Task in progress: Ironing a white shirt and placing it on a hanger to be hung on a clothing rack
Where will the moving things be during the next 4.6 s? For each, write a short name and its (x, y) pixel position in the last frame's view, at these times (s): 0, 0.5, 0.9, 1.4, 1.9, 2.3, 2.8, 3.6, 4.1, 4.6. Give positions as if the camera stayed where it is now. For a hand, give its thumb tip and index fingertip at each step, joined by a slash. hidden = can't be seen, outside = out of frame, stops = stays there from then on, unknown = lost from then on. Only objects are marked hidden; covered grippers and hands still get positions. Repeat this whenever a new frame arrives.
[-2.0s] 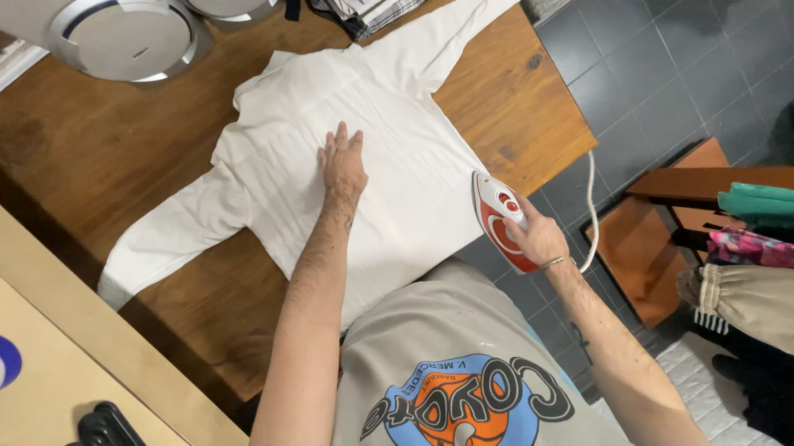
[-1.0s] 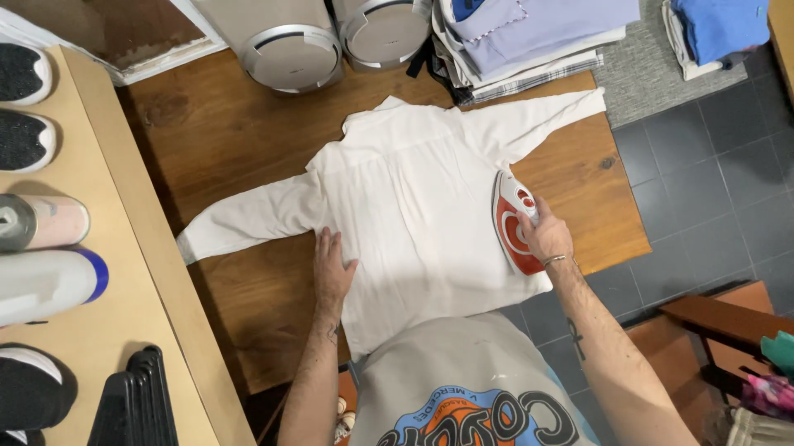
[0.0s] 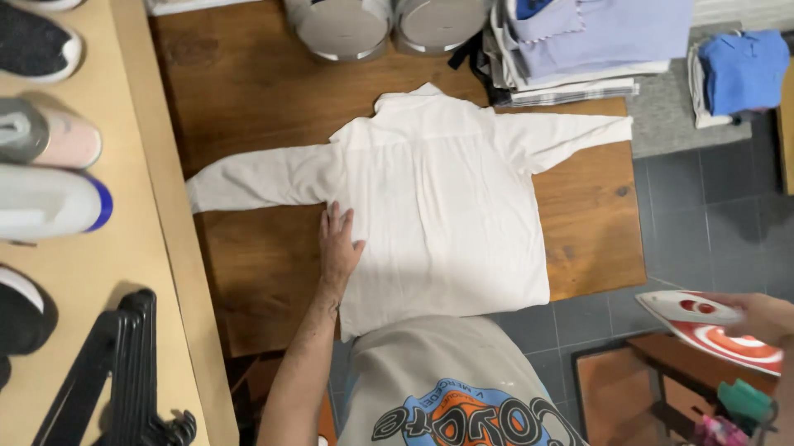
red and white iron: (713, 328) (524, 174) (402, 199) (391, 165) (388, 163) (377, 201) (371, 239) (398, 235) (362, 241) (374, 285)
left hand: (363, 241)/(350, 210) (361, 210)/(353, 179) (345, 182)/(351, 148) (328, 178)/(336, 152) (348, 179)/(344, 156) (340, 170)/(337, 155) (359, 177)/(325, 149) (341, 177)/(340, 174) (332, 180)/(337, 179) (341, 187)/(335, 182)
right hand: (729, 327)/(698, 298) (529, 191)/(537, 140) (400, 195)/(417, 172) (386, 162)/(403, 139) (386, 161)/(398, 138) (373, 209)/(376, 182) (367, 252)/(374, 220) (402, 236)/(416, 220) (360, 257)/(367, 228) (362, 302)/(365, 270)

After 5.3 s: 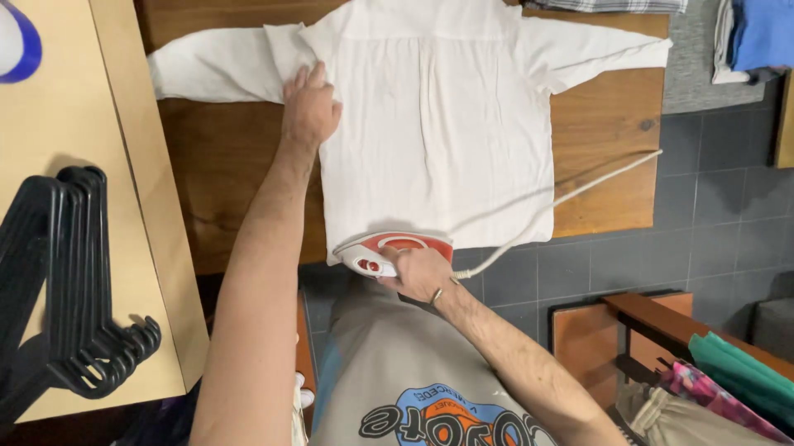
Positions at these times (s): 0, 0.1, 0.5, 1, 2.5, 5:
red and white iron: (391, 254) (395, 250) (402, 187) (395, 129) (631, 171) (638, 137)
left hand: (338, 103)/(325, 102) (331, 104)/(331, 109) (373, 219)/(372, 229) (376, 226)/(372, 240) (375, 228)/(372, 245) (41, 383)/outside
right hand: (380, 280)/(385, 248) (395, 263)/(402, 238) (405, 194)/(418, 173) (389, 119)/(409, 109) (642, 188)/(651, 180) (542, 232)/(569, 229)

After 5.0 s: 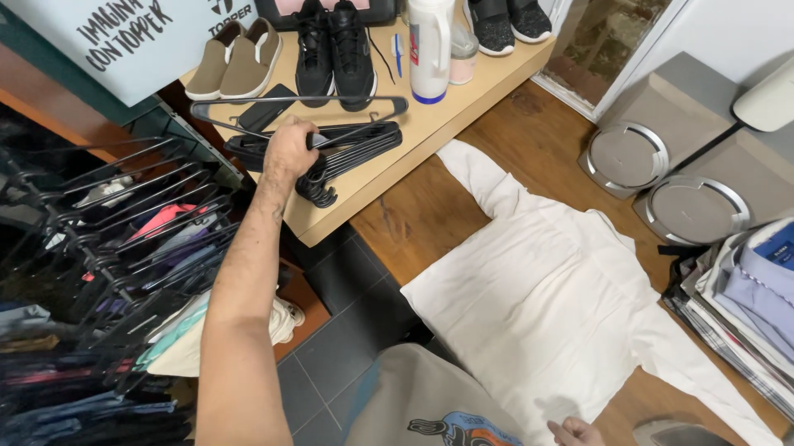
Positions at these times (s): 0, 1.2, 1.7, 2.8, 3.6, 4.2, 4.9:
white long-sleeved shirt: (546, 304) (546, 304) (528, 291) (475, 257) (475, 257) (473, 255) (489, 251)
black plastic hanger: (300, 119) outside outside (471, 267) (312, 125) hidden hidden
left hand: (312, 151)/(316, 132) (632, 286)/(639, 283) (656, 280)/(631, 283) (460, 283)/(486, 252) (332, 159)/(321, 105) (479, 209)/(480, 194) (574, 213)/(582, 222)
right hand: (550, 424)/(573, 442) outside outside (503, 324)/(515, 278) (516, 320)/(539, 293) (511, 390)/(532, 378) (596, 275)/(623, 242)

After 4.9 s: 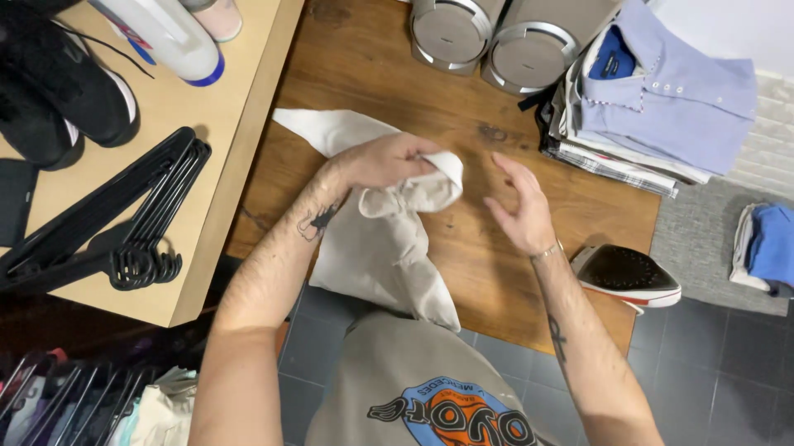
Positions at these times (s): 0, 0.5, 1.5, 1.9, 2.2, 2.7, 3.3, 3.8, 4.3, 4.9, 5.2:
white long-sleeved shirt: (385, 223) (440, 233) (450, 287) (443, 242) (445, 236) (435, 239) (425, 238) (439, 243) (433, 245) (421, 253) (418, 250)
left hand: (435, 169)/(448, 169) (379, 238)/(377, 221) (386, 230)/(382, 222) (384, 164)/(382, 147) (379, 239)/(364, 213) (316, 203)/(305, 194) (358, 258)/(343, 254) (429, 182)/(440, 175) (432, 184)/(431, 182) (425, 223)/(422, 220) (422, 223)/(422, 219)
right hand: (487, 200)/(495, 158) (504, 198)/(506, 210) (547, 260)/(528, 248) (523, 200)/(539, 178) (502, 289)/(511, 285) (471, 319)/(477, 322) (479, 328)/(492, 332) (453, 285)/(456, 283) (457, 301)/(457, 297) (420, 235)/(420, 226) (418, 225)/(419, 223)

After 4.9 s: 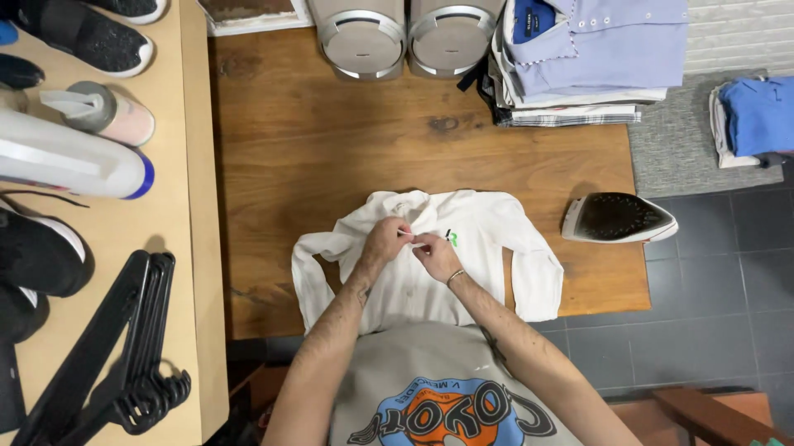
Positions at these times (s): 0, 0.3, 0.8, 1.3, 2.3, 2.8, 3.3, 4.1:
left hand: (414, 237)/(410, 234) (410, 237)/(409, 232) (406, 239)/(407, 236) (406, 234)/(411, 232) (415, 215)/(409, 209) (406, 217)/(407, 211) (407, 217)/(402, 215) (373, 239)/(375, 234)
right hand: (413, 250)/(410, 240) (407, 242)/(408, 239) (411, 245)/(410, 245) (409, 234)/(408, 233) (407, 220)/(411, 217) (412, 219)/(410, 218) (409, 221)/(409, 220) (400, 256)/(398, 249)

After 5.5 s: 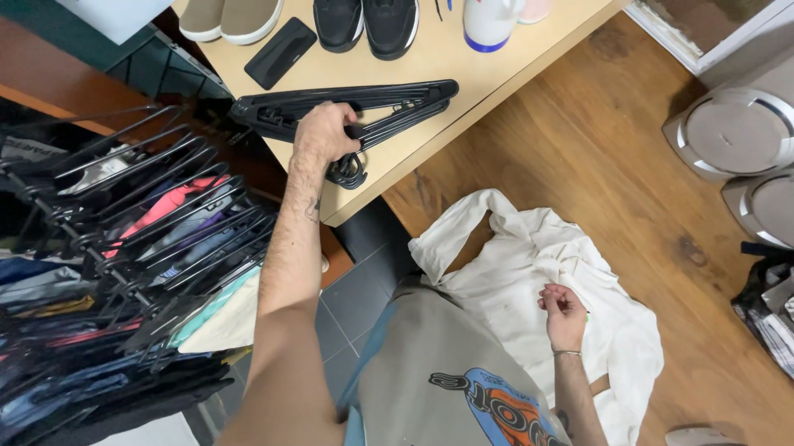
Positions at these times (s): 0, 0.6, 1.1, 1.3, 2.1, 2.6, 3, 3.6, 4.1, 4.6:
white long-sleeved shirt: (546, 297) (546, 297) (546, 297) (546, 297) (532, 300) (539, 380) outside outside outside outside
black plastic hanger: (347, 109) (592, 179) (644, 337) (700, 358) (522, 367) outside outside outside outside outside
left hand: (357, 144)/(353, 124) (606, 219)/(604, 236) (598, 314)/(611, 333) (523, 352)/(532, 353) (601, 275)/(608, 277) (593, 397)/(604, 412) outside outside outside outside
right hand: (547, 293)/(547, 287) (501, 351)/(495, 301) (617, 327)/(628, 314) (647, 345)/(661, 322) (519, 371)/(509, 350) outside/(473, 426) outside outside outside outside

